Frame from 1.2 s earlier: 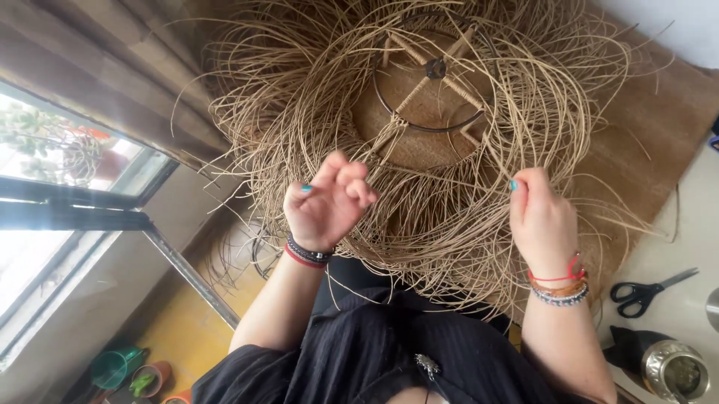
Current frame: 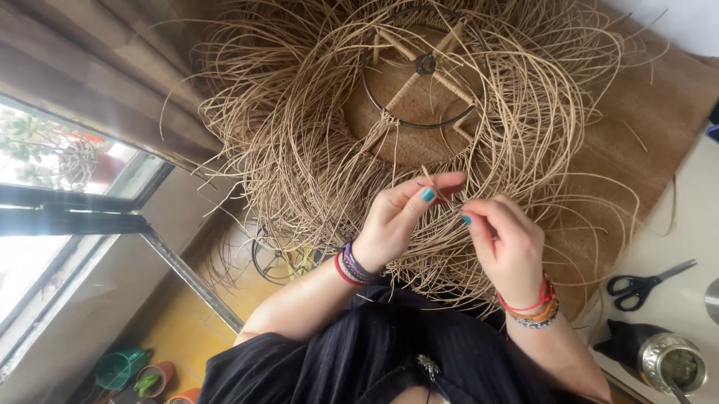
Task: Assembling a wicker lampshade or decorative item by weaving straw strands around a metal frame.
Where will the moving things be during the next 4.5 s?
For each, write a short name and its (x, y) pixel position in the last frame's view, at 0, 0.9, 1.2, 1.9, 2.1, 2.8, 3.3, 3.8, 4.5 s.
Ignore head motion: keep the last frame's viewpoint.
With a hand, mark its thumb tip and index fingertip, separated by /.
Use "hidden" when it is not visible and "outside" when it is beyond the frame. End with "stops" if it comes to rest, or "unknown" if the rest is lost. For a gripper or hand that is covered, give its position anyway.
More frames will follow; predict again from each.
single straw strand: (445, 198) (409, 197) (444, 225) (418, 198) (413, 193) (414, 109) (430, 160) (446, 153) (436, 150)
left hand: (432, 186)/(459, 181) (286, 138)/(306, 139) (430, 222)/(411, 153) (367, 194)/(374, 195) (361, 188)/(366, 189) (412, 165)/(411, 125) (422, 160)/(421, 155) (447, 139)/(452, 135) (418, 164)/(431, 127)
right hand: (469, 208)/(462, 208) (532, 222)/(524, 222) (466, 229)/(461, 225) (475, 202)/(457, 199) (468, 205)/(457, 207) (440, 117)/(438, 110) (449, 128)/(456, 100) (449, 165)/(449, 163) (442, 161)/(434, 159)

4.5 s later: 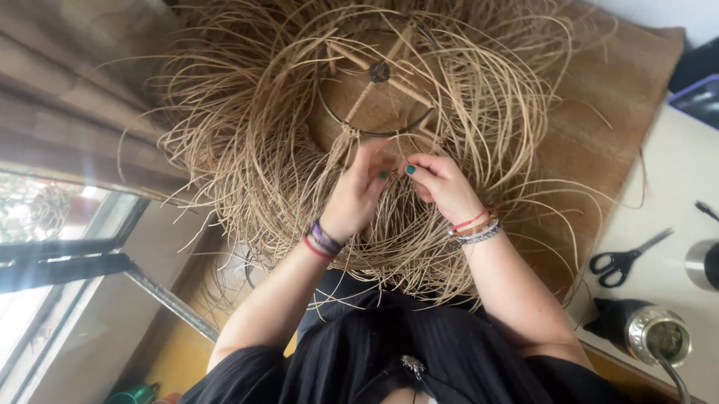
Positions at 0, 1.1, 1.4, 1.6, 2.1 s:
single straw strand: (400, 159) (294, 146) (320, 87) (318, 77) (323, 59)
left hand: (383, 176)/(390, 138) (387, 143)/(385, 141) (379, 112)/(376, 112) (372, 95)/(370, 103) (357, 81)/(363, 101)
right hand: (408, 168)/(401, 167) (396, 159)/(395, 161) (397, 164)/(397, 168) (397, 168)/(398, 171) (398, 176)/(399, 180)

